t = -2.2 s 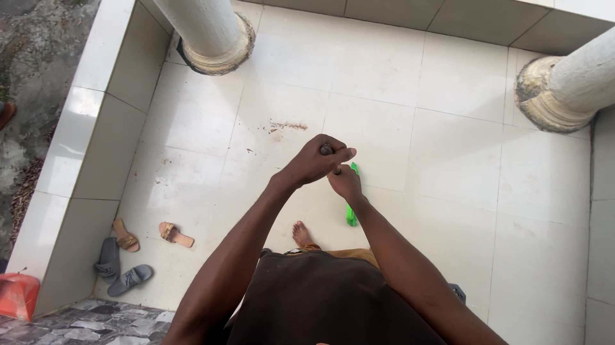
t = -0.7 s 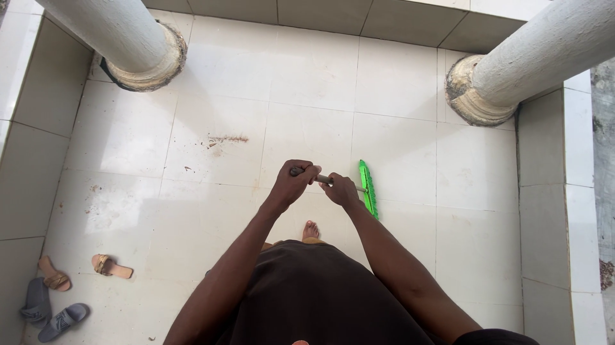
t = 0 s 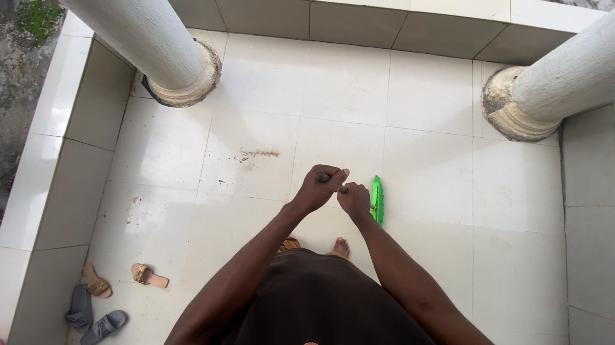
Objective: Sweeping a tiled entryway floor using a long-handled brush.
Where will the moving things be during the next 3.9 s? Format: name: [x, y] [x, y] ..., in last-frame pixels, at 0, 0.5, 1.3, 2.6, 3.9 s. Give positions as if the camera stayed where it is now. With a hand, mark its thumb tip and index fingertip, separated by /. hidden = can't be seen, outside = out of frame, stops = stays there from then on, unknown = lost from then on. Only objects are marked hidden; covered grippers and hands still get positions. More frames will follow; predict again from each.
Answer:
long-handled brush with green head: [377, 199] [243, 174] [253, 182] [365, 168] [301, 101]
left hand: [347, 172]/[332, 189] [245, 101]/[230, 118] [214, 108]/[201, 130] [357, 93]/[346, 114] [273, 35]/[260, 65]
right hand: [339, 188]/[344, 195] [236, 138]/[246, 137] [243, 148]/[249, 155] [329, 132]/[337, 145] [275, 99]/[281, 110]

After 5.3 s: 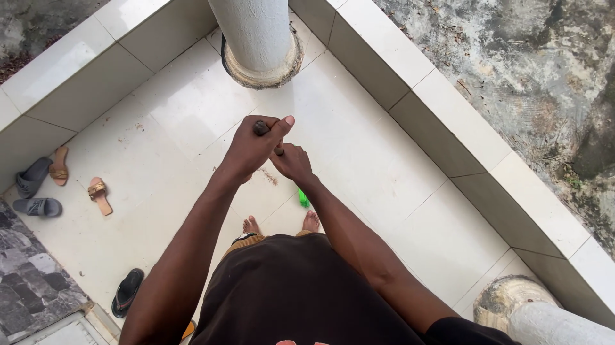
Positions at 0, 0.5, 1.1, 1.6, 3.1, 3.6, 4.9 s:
long-handled brush with green head: [303, 195] [408, 158] [322, 170] [327, 96] [138, 103] [194, 127] [290, 163]
left hand: [290, 119]/[270, 148] [373, 152]/[355, 168] [288, 136]/[278, 165] [272, 114]/[271, 137] [104, 66]/[123, 103] [189, 99]/[188, 129] [252, 93]/[244, 133]
right hand: [269, 152]/[279, 160] [360, 155]/[357, 160] [276, 164]/[283, 170] [294, 126]/[296, 118] [155, 115]/[168, 117] [207, 131]/[213, 128] [252, 142]/[259, 141]

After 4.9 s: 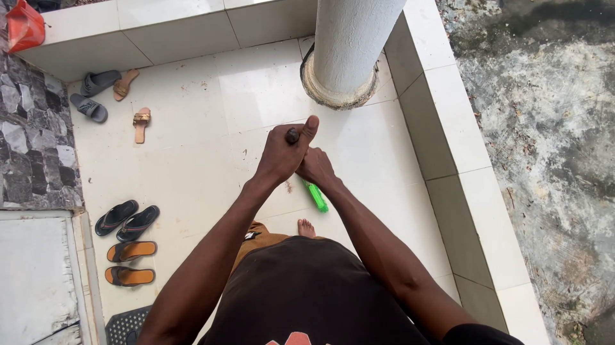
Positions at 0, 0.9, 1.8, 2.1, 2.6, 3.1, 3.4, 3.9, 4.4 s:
long-handled brush with green head: [315, 194] [284, 127] [284, 171] [231, 187] [294, 246] [265, 267] [233, 267] outside [259, 295]
left hand: [315, 123]/[289, 152] [240, 118]/[226, 134] [227, 165]/[217, 171] [170, 160]/[152, 167] [251, 208]/[232, 217] [243, 234]/[218, 239] [285, 281]/[258, 274] [296, 340]/[275, 336] [321, 312]/[292, 305]
right hand: [291, 155]/[298, 158] [254, 137]/[261, 145] [264, 172]/[271, 173] [211, 175]/[214, 179] [284, 217]/[286, 226] [259, 218]/[257, 226] [268, 224]/[283, 221] [308, 307]/[308, 309] [292, 244]/[299, 246]

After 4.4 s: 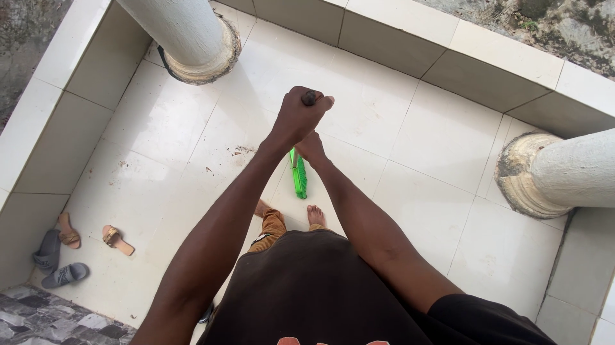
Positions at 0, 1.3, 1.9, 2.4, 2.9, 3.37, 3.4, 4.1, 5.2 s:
long-handled brush with green head: [298, 172] [334, 180] [237, 198] [268, 180] [269, 212] [255, 228] [264, 232] [371, 281] [387, 331]
left hand: [328, 100]/[307, 117] [317, 145]/[302, 171] [184, 104]/[173, 130] [211, 147]/[198, 167] [234, 176]/[219, 193] [320, 184]/[289, 198] [329, 191]/[296, 205] [370, 262]/[346, 275] [351, 315]/[333, 323]
right hand: [285, 133]/[292, 135] [302, 170]/[308, 179] [213, 137]/[227, 149] [246, 163]/[259, 173] [256, 183]/[259, 195] [279, 180]/[291, 171] [284, 183]/[297, 173] [340, 229]/[339, 241] [349, 277]/[347, 280]

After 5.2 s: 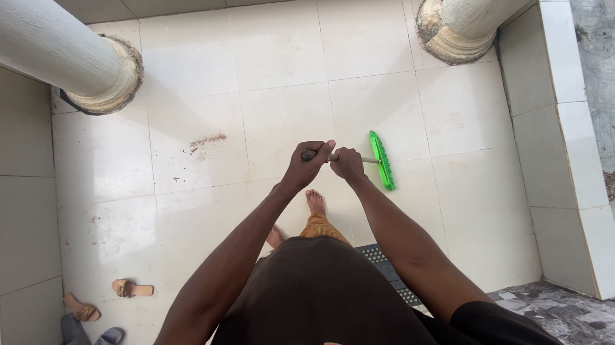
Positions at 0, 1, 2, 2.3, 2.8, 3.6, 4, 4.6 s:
long-handled brush with green head: [380, 161] [237, 217] [282, 206] [379, 239] [434, 235] [362, 266] [352, 227] [196, 211]
left hand: [332, 143]/[324, 164] [206, 182]/[194, 210] [334, 188]/[311, 210] [401, 202]/[376, 220] [398, 226]/[387, 240] [358, 214]/[342, 244] [316, 199]/[304, 222] [232, 147]/[217, 174]
right hand: [334, 156]/[334, 161] [221, 182]/[232, 182] [288, 198]/[292, 179] [352, 199]/[356, 191] [373, 211]/[373, 215] [330, 219]/[339, 221] [322, 200]/[331, 207] [218, 173]/[224, 161]

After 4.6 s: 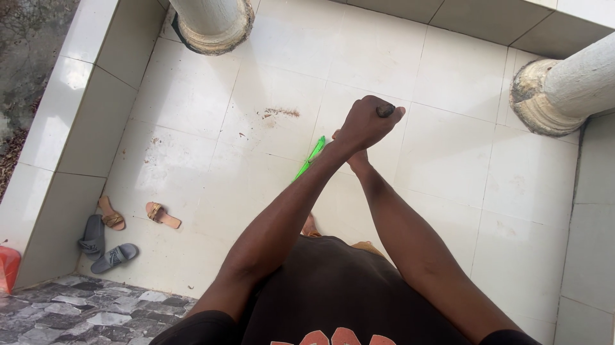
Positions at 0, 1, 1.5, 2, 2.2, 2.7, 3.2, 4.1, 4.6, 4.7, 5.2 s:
long-handled brush with green head: [311, 158] [433, 186] [445, 146] [532, 164] [475, 120] [381, 71] [501, 93] [541, 44] [499, 76] [470, 66] [519, 20]
left hand: [401, 109]/[375, 128] [488, 103]/[461, 122] [594, 130]/[550, 140] [513, 113]/[492, 132] [511, 80]/[477, 97] [519, 53]/[482, 68] [504, 33]/[482, 56] outside/[581, 7] outside outside outside
right hand: [332, 135]/[338, 127] [410, 133]/[410, 141] [454, 148]/[455, 152] [458, 150]/[459, 151] [434, 116]/[431, 127] [407, 78]/[406, 80] [448, 93]/[449, 97] [502, 59]/[505, 66] [472, 47]/[473, 55] [464, 37]/[469, 36] [492, 5]/outside

